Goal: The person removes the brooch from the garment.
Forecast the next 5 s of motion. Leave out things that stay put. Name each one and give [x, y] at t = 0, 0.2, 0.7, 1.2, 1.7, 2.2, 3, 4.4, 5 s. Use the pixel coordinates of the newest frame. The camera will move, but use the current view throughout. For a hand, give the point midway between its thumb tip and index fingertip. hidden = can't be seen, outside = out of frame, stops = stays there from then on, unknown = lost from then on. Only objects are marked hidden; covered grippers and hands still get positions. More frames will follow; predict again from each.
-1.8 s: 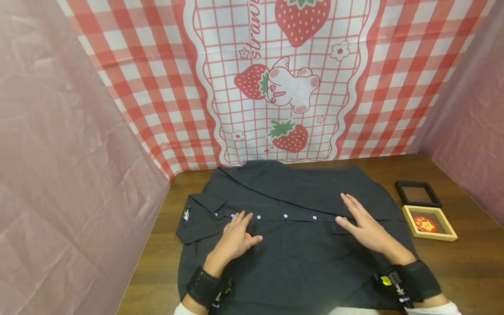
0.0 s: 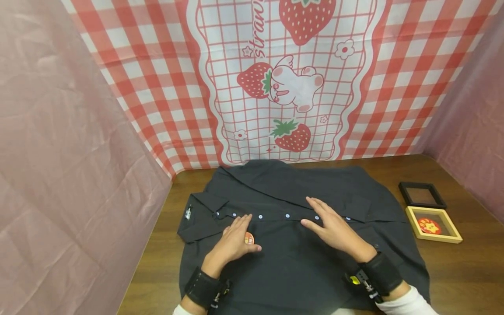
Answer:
left hand: [261, 230] [262, 231] [260, 232] [258, 235] [255, 237] [251, 238] [249, 240] stops
right hand: [309, 210] [304, 211] [294, 218] [284, 223] [276, 225] [266, 231] [257, 236] [249, 241] [251, 242]

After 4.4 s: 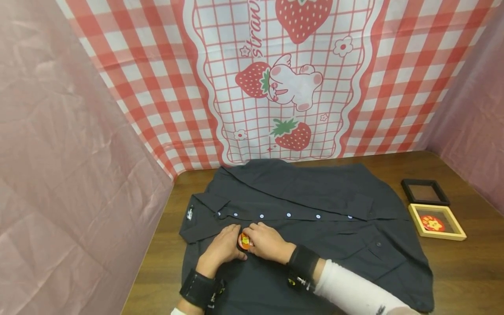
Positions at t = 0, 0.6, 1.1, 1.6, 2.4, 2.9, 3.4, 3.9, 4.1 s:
round orange brooch: [245, 241] [245, 241] [249, 243] [252, 243] [257, 240] [261, 238] [264, 236] stops
right hand: [250, 241] [252, 241] [253, 243] [256, 243] [261, 238] [264, 239] [267, 237] [269, 234] [269, 233]

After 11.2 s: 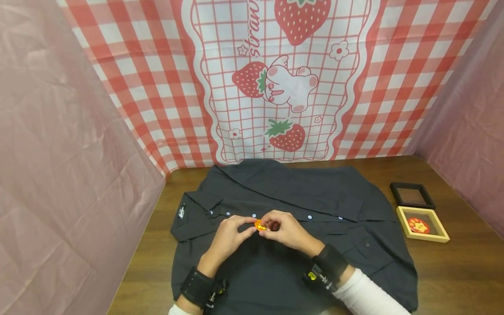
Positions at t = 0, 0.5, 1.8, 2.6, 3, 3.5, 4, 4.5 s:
round orange brooch: [261, 226] [262, 227] [279, 222] [292, 216] [297, 213] [306, 211] [314, 209] [319, 208]
right hand: [265, 230] [266, 231] [279, 224] [292, 217] [298, 214] [307, 212] [315, 210] unknown

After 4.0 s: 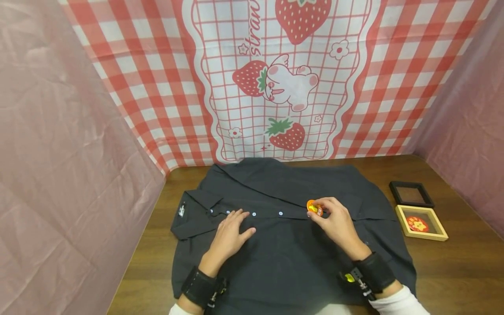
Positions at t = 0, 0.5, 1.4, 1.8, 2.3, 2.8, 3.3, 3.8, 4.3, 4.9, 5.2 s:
round orange brooch: [314, 207] [319, 207] [327, 207] [331, 209] [340, 208] [348, 206] [355, 201] [366, 196] [373, 193] [387, 190] [392, 191]

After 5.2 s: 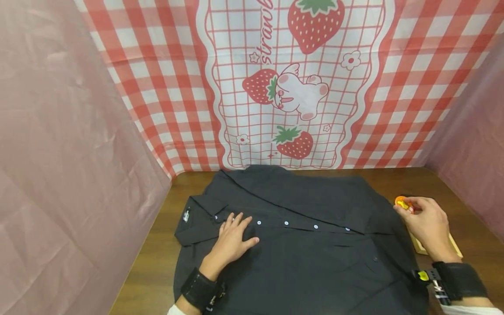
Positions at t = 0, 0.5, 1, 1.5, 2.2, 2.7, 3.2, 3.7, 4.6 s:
round orange brooch: [403, 204] [412, 203] [422, 201] [428, 197] [428, 199] [424, 201] [419, 206] stops
right hand: [403, 202] [411, 202] [420, 201] [427, 196] [427, 200] [425, 203] [423, 208] stops

